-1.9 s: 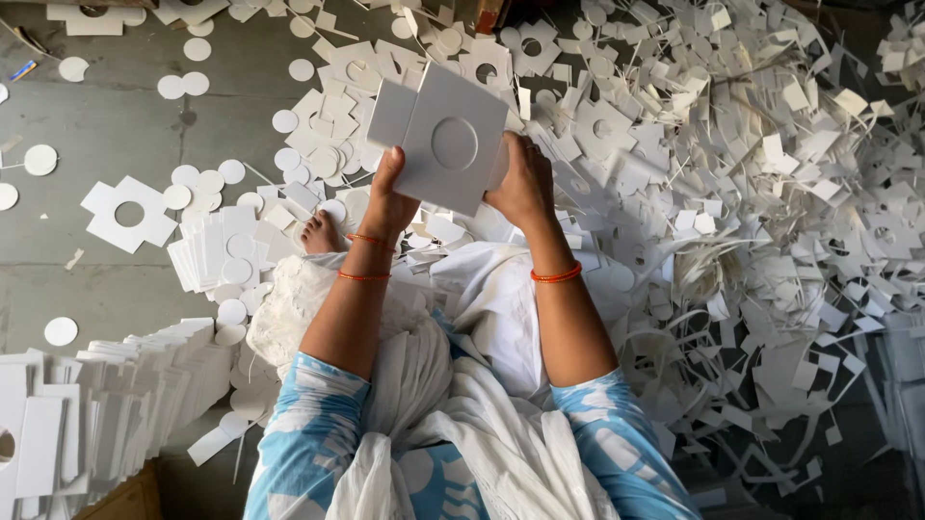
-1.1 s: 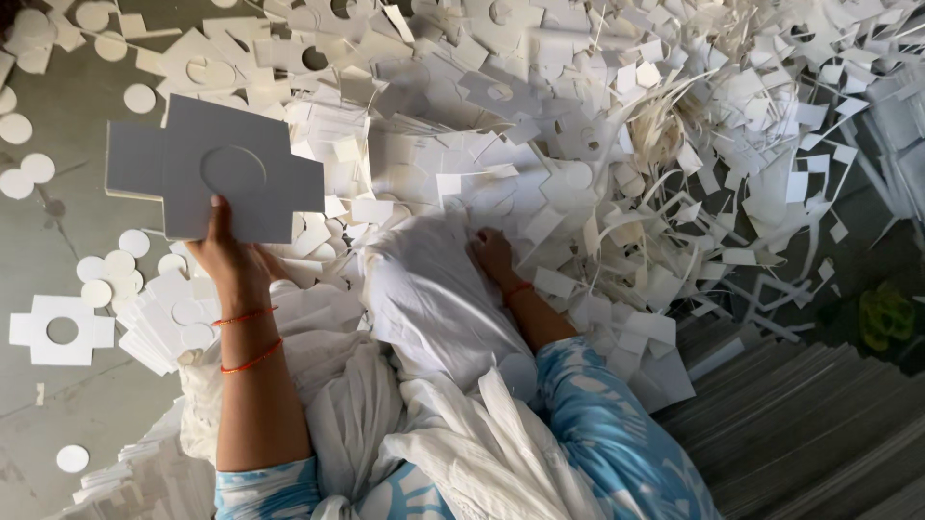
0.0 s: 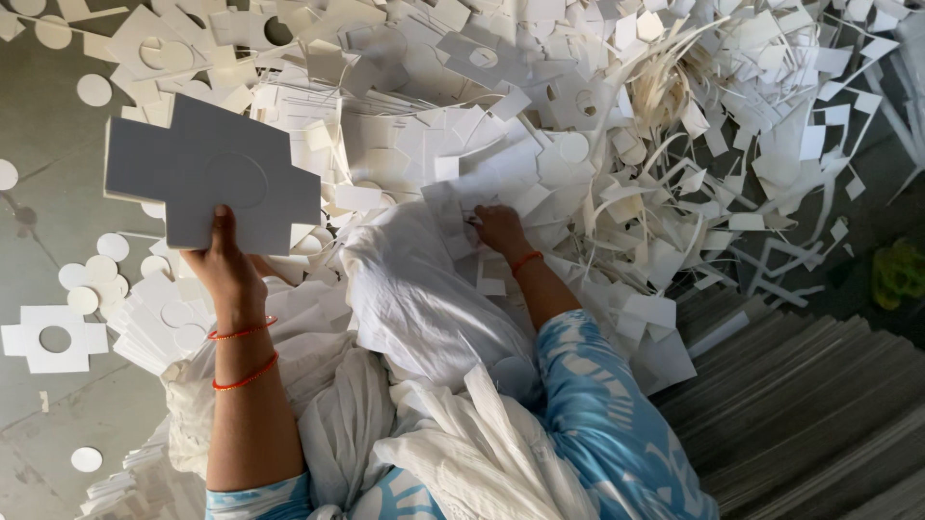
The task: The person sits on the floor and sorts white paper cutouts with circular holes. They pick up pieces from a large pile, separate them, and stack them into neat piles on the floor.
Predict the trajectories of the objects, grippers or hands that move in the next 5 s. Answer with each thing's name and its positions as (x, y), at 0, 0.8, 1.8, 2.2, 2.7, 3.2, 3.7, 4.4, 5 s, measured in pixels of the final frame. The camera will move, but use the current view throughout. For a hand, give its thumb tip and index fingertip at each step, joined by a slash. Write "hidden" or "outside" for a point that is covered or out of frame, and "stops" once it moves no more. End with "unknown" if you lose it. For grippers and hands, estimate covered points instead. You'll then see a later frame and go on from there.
stack of white cross-shaped cutouts: (220, 178) (276, 193) (319, 179) (313, 202) (270, 216) (283, 214) (286, 213) (262, 216) (162, 152)
left hand: (224, 204)/(210, 190) (277, 218)/(269, 206) (316, 203)/(298, 192) (313, 231)/(303, 220) (273, 242)/(262, 229) (286, 242)/(283, 239) (287, 243)/(282, 240) (247, 239)/(253, 225) (33, 216)/(122, 171)
right hand: (472, 221)/(471, 202) (652, 245)/(666, 261) (603, 181)/(613, 189) (593, 205)/(627, 206) (552, 207)/(603, 191) (554, 195)/(592, 175) (496, 169)/(545, 129) (411, 158)/(413, 150) (182, 92)/(163, 50)

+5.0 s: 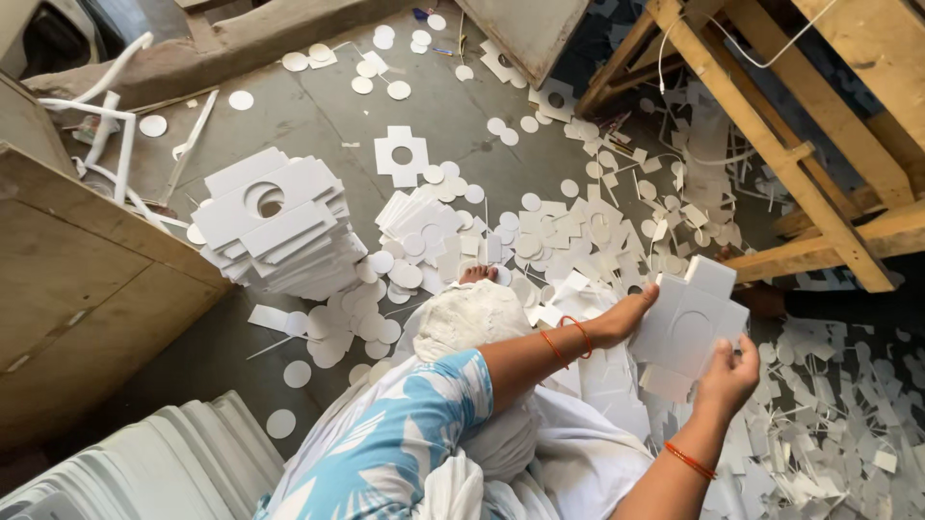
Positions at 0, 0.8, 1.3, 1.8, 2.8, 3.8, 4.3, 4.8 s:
stack of white cross-shaped cutouts: (689, 329) (705, 337) (701, 328) (692, 324) (698, 337) (366, 212) (293, 215) hidden
left hand: (669, 284)/(672, 308) (703, 334)/(699, 324) (681, 325)/(694, 300) (670, 327)/(683, 299) (706, 356)/(706, 351) (353, 193)/(363, 150) (280, 192)/(267, 124) (653, 370)/(684, 353)
right hand: (723, 338)/(741, 328) (701, 339)/(752, 335) (677, 325)/(751, 333) (663, 325)/(738, 325) (704, 334)/(734, 324) (637, 307)/(653, 293) (612, 311)/(627, 297) (611, 276)/(621, 255)

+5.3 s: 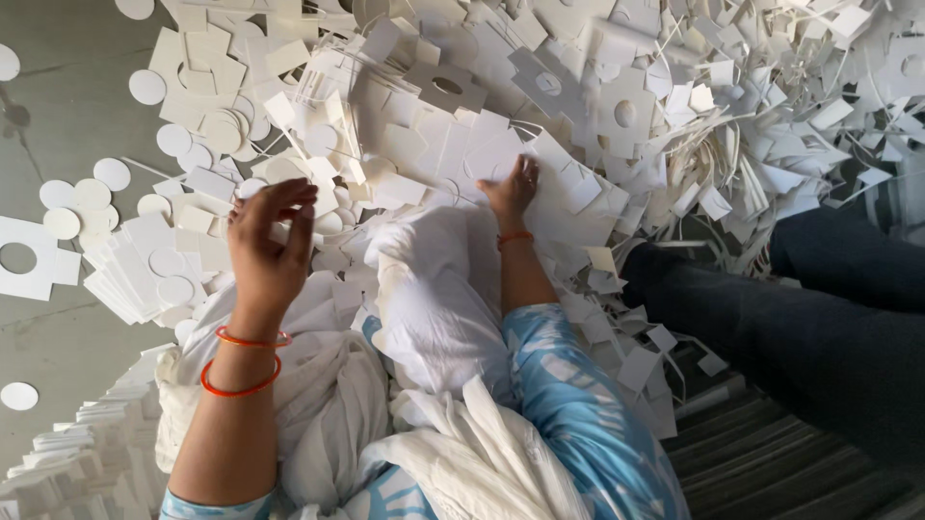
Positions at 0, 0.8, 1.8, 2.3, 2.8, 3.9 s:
small bunch of white cutouts with round holes: hidden hidden (292, 145) (318, 171) (310, 164) (275, 76)
left hand: (305, 208)/(305, 189) (362, 225)/(367, 204) (297, 201)/(285, 173) (317, 204)/(312, 195) (312, 193)/(309, 184) (231, 95)/(215, 67)
right hand: (467, 167)/(525, 127) (459, 211)/(475, 164) (464, 170)/(526, 144) (467, 175)/(523, 158) (476, 169)/(489, 149) (486, 57)/(497, 0)

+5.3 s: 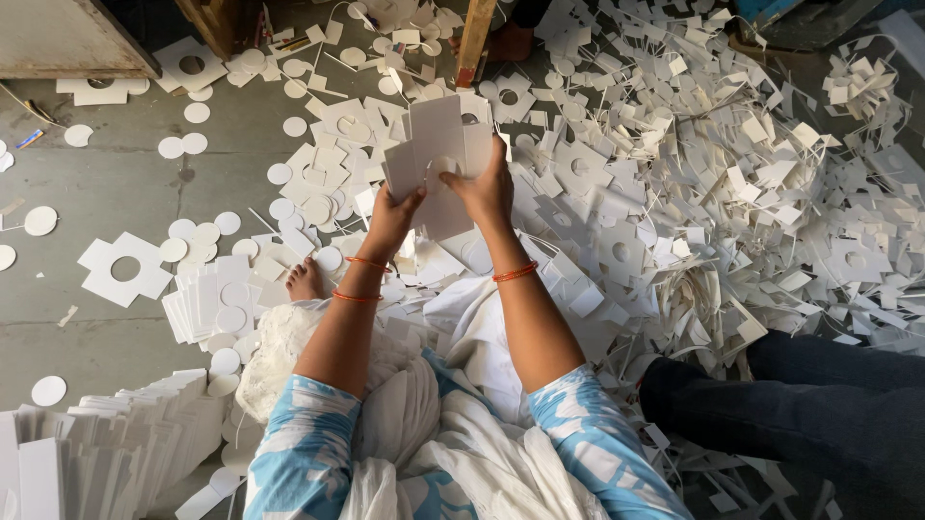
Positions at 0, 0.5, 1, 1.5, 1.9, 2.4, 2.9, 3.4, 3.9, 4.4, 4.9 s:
small bunch of white cutouts with round holes: (439, 165) (440, 177) (435, 178) (427, 182) (429, 175) (389, 166) outside (22, 491) (22, 491) hidden hidden
left hand: (427, 188)/(428, 174) (421, 194)/(430, 190) (413, 189)/(418, 178) (405, 179)/(400, 171) (413, 190)/(424, 171) (382, 180)/(320, 158) outside (21, 434)/outside (341, 236)/(306, 198) (336, 249)/(323, 223) (367, 260)/(366, 239)
right hand: (441, 173)/(489, 130) (438, 167)/(469, 126) (433, 160)/(476, 119) (435, 166)/(462, 143) (438, 157)/(462, 136) (399, 170)/(425, 134) (410, 197)/(414, 170) (395, 221)/(394, 195) (293, 237)/(291, 209) (417, 269)/(417, 226) (428, 230)/(428, 225)

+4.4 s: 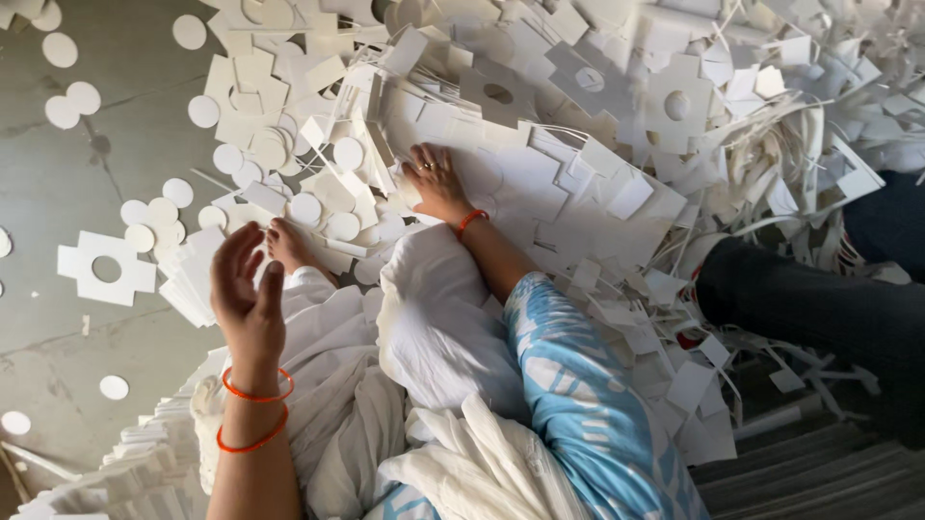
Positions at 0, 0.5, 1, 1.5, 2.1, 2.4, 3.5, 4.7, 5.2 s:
stack of long white die-cut sheets: (513, 173) (513, 173) (513, 173) (490, 169) (451, 161) (457, 167) (497, 216) (489, 200) (543, 253)
left hand: (276, 267)/(247, 234) (323, 265)/(312, 235) (361, 258)/(356, 229) (444, 195)/(435, 201) (392, 171)/(332, 165) (433, 175)/(441, 119) (398, 182)/(405, 177) (403, 150)/(403, 153) (233, 329)/(205, 321)
right hand: (405, 211)/(389, 155) (402, 166)/(399, 159) (752, 146)/(799, 128) (513, 159)/(542, 132) (514, 196)/(526, 177) (510, 215)/(510, 191) (607, 262)/(612, 248) (581, 242)/(594, 226) (794, 295)/(875, 267)

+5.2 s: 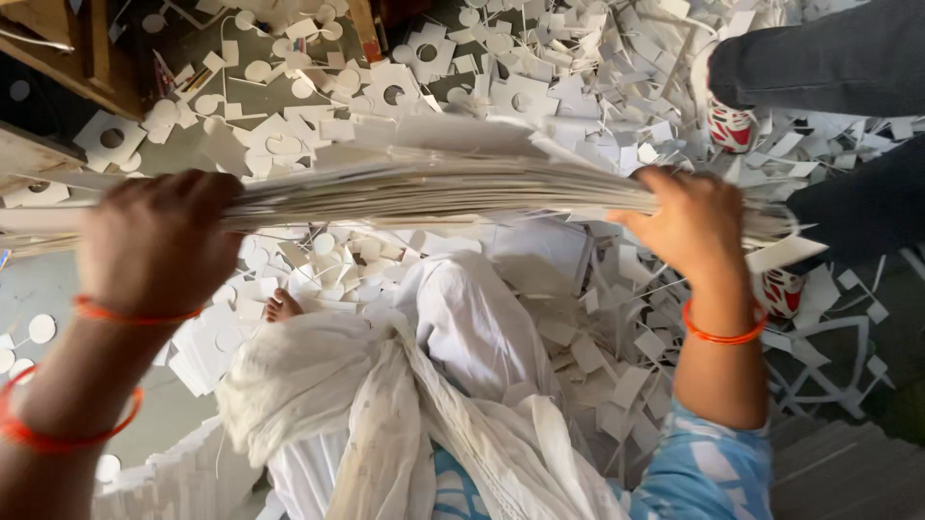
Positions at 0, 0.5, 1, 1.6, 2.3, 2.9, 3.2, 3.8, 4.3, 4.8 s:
stack of long white die-cut sheets: (426, 192) (442, 364) (409, 361) (410, 377) (439, 336) (436, 348) (433, 346) (413, 363) (402, 357) (414, 367)
left hand: (233, 218)/(219, 210) (280, 424)/(286, 364) (149, 442)/(140, 420) (142, 478)/(188, 434) (282, 420)/(222, 400) (267, 437)/(245, 414) (233, 450)/(187, 451) (264, 419)/(248, 413) (283, 454)/(280, 418) (293, 483)/(300, 441)
right hand: (607, 216)/(641, 185) (576, 317)/(546, 283) (646, 214)/(622, 177) (669, 233)/(612, 240) (613, 256)/(612, 217) (603, 264)/(605, 222) (607, 239)/(614, 242) (315, 404)/(285, 373) (211, 427)/(235, 414) (221, 445)/(241, 437)

